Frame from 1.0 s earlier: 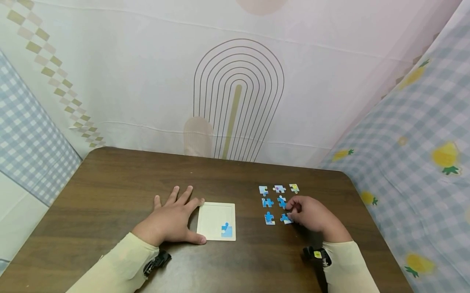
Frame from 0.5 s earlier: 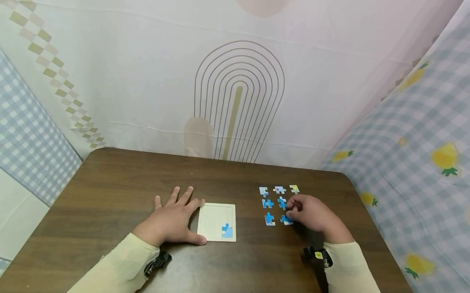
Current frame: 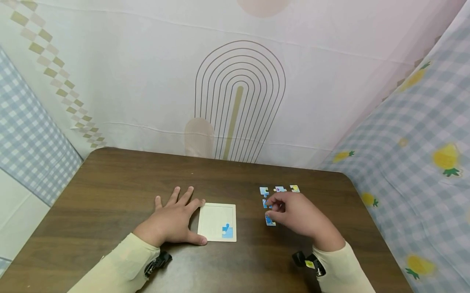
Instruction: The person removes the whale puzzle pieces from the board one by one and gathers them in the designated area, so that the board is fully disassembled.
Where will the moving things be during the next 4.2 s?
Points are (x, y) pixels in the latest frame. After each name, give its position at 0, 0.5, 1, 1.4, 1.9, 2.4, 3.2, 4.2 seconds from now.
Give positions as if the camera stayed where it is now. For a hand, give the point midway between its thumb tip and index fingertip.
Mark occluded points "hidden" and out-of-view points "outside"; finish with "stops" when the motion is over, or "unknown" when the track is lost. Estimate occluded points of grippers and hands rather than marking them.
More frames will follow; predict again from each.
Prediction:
blue corner puzzle piece: (228, 231) (228, 231) (228, 231) (228, 231) (227, 231) (251, 222) (306, 216) (306, 217)
right hand: (268, 211) (239, 223) (229, 230) (230, 230) (230, 226) (252, 216) (307, 210) (309, 213)

